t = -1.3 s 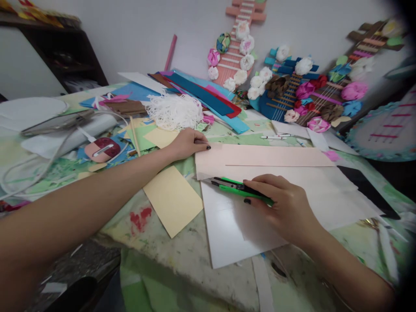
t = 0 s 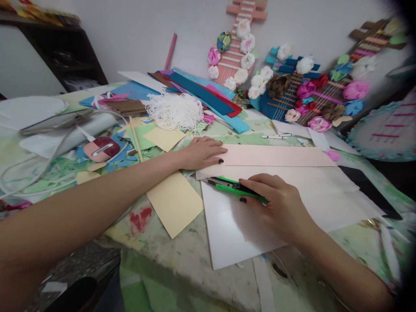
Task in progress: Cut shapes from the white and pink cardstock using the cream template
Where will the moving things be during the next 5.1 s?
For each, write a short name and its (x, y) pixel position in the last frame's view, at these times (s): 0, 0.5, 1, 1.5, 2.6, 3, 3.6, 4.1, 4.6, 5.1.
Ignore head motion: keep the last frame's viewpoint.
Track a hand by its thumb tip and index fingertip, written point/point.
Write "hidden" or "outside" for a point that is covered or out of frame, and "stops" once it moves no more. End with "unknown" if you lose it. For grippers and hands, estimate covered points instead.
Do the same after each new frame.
green utility knife: (234, 188) (239, 189) (234, 188) (235, 189) (236, 192) (230, 191) (231, 192) (232, 197) (271, 175) (294, 174)
small pale pink paper piece: (211, 168) (211, 168) (211, 168) (211, 168) (211, 168) (211, 168) (211, 168) (211, 168) (211, 168) (211, 153)
left hand: (220, 159)/(227, 152) (224, 164)/(227, 152) (224, 165)/(227, 152) (224, 166)/(226, 151) (224, 166)/(226, 152) (225, 166)/(227, 151) (225, 166)/(227, 151) (225, 166)/(227, 151) (215, 153)/(217, 146) (206, 137)/(205, 136)
right hand: (250, 192)/(238, 182) (254, 192)/(242, 183) (250, 192)/(238, 181) (251, 194)/(240, 183) (252, 197)/(240, 186) (245, 197)/(234, 185) (247, 198)/(236, 187) (248, 201)/(236, 192) (284, 184)/(276, 174) (294, 179)/(294, 170)

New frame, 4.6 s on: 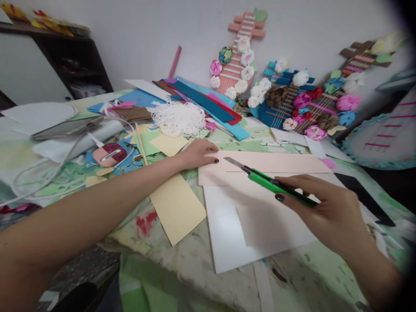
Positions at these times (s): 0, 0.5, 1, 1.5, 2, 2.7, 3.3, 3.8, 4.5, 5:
green utility knife: (270, 182) (292, 182) (290, 172) (303, 172) (307, 174) (313, 175) (319, 181) (320, 179) (320, 182) (305, 185)
cream rectangular template: (177, 208) (177, 208) (177, 208) (177, 208) (177, 208) (177, 208) (177, 208) (175, 213) (258, 211) (250, 217)
small pale pink paper piece: (213, 170) (211, 161) (215, 138) (258, 142) (243, 157) (241, 150) (235, 147) stops
left hand: (217, 160)/(218, 152) (208, 144)/(207, 143) (210, 129)/(207, 126) (256, 148)/(254, 142) (244, 159)/(246, 164) (229, 145)/(227, 139) (177, 171)/(172, 162) (168, 187)/(163, 183) (252, 182)/(248, 181) (246, 187)/(247, 187)
right hand: (282, 191)/(275, 181) (292, 186)/(291, 177) (294, 183)/(292, 177) (308, 184)/(300, 179) (312, 184)/(302, 180) (310, 185)/(307, 181) (320, 181)/(307, 179) (317, 182)/(308, 178) (323, 182)/(313, 184) (301, 187)/(306, 190)

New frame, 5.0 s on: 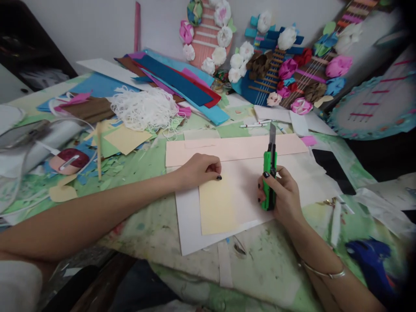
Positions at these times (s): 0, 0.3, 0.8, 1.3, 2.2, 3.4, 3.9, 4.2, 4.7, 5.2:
green utility knife: (269, 171) (270, 175) (248, 188) (244, 188) (243, 189) (243, 187) (243, 188) (241, 188) (239, 194) (237, 195)
left hand: (217, 177)/(217, 176) (216, 172)/(218, 172) (209, 165)/(213, 167) (211, 169)/(215, 176) (209, 173)/(213, 176) (200, 191)/(218, 172) (202, 190)/(217, 175) (202, 191)/(217, 179) (201, 190)/(214, 182) (202, 189)/(214, 181)
right hand: (264, 174)/(271, 175) (253, 182)/(260, 178) (237, 205)/(236, 188) (235, 208)/(236, 193) (234, 211)/(234, 192) (235, 211)/(234, 192) (235, 210)/(233, 190) (234, 210)/(232, 189) (233, 227)/(229, 184) (239, 230)/(231, 180)

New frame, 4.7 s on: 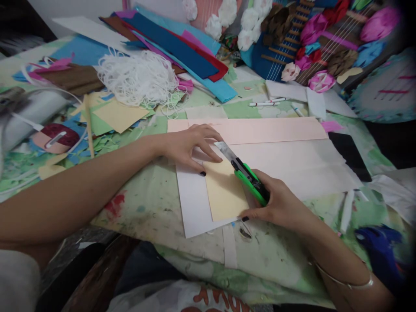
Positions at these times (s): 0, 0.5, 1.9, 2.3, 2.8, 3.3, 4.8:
green utility knife: (247, 179) (245, 179) (245, 179) (243, 179) (242, 180) (242, 180) (263, 174)
left hand: (205, 173)/(219, 165) (206, 173)/(219, 164) (209, 170)/(225, 158) (210, 167)/(225, 157) (211, 165)/(221, 161) (213, 160)/(221, 161) (216, 169)/(220, 165)
right hand: (239, 212)/(236, 168) (245, 214)/(238, 163) (242, 211)/(237, 163) (239, 210)/(235, 164) (238, 212)/(235, 164) (237, 212)/(236, 164) (256, 184)/(248, 167)

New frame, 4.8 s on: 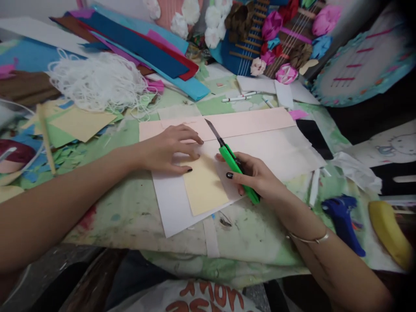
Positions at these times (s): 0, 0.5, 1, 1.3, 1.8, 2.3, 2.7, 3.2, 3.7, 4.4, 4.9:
green utility knife: (233, 165) (236, 162) (239, 162) (239, 162) (238, 163) (238, 163) (239, 164) (244, 160) (238, 162) stops
left hand: (191, 166)/(195, 162) (198, 171)/(208, 175) (200, 183)/(224, 189) (201, 183)/(223, 188) (201, 186)/(222, 194) (200, 185)/(221, 194) (204, 213)/(222, 194) (203, 219)/(221, 194) (205, 219)/(221, 193) (202, 219)/(220, 191) (201, 219)/(215, 190)
right hand: (227, 174)/(221, 160) (232, 164)/(226, 159) (238, 154)/(232, 157) (238, 154)/(232, 158) (237, 154)/(233, 158) (237, 156)/(232, 158) (237, 157)/(234, 158) (240, 154)/(240, 155) (225, 163)/(230, 159) (224, 165)/(228, 161) (223, 170)/(227, 164)

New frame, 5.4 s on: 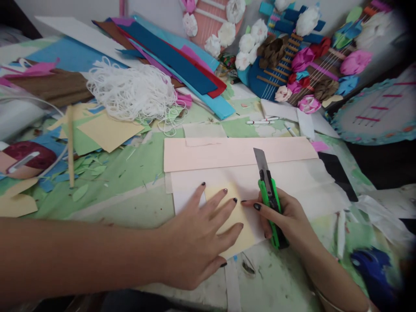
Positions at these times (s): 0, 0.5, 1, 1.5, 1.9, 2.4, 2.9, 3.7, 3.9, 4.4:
green utility knife: (270, 200) (272, 201) (271, 200) (271, 200) (270, 201) (272, 198) (273, 204) (283, 190) (283, 180) (267, 179)
left hand: (227, 263)/(244, 229) (224, 260)/(242, 226) (221, 256)/(236, 227) (225, 265)/(235, 230) (225, 265)/(236, 231) (226, 261)/(238, 221) (220, 253)/(244, 224) (219, 249)/(250, 232) (220, 252)/(250, 232) (222, 251)/(249, 227)
right hand: (256, 203)/(255, 194) (256, 203)/(255, 199) (255, 206)/(257, 199) (254, 206)/(257, 202) (254, 206)/(257, 203) (271, 192)/(259, 200) (273, 212)/(260, 188) (272, 197)/(267, 182) (276, 189)/(271, 178) (264, 186)/(258, 178)

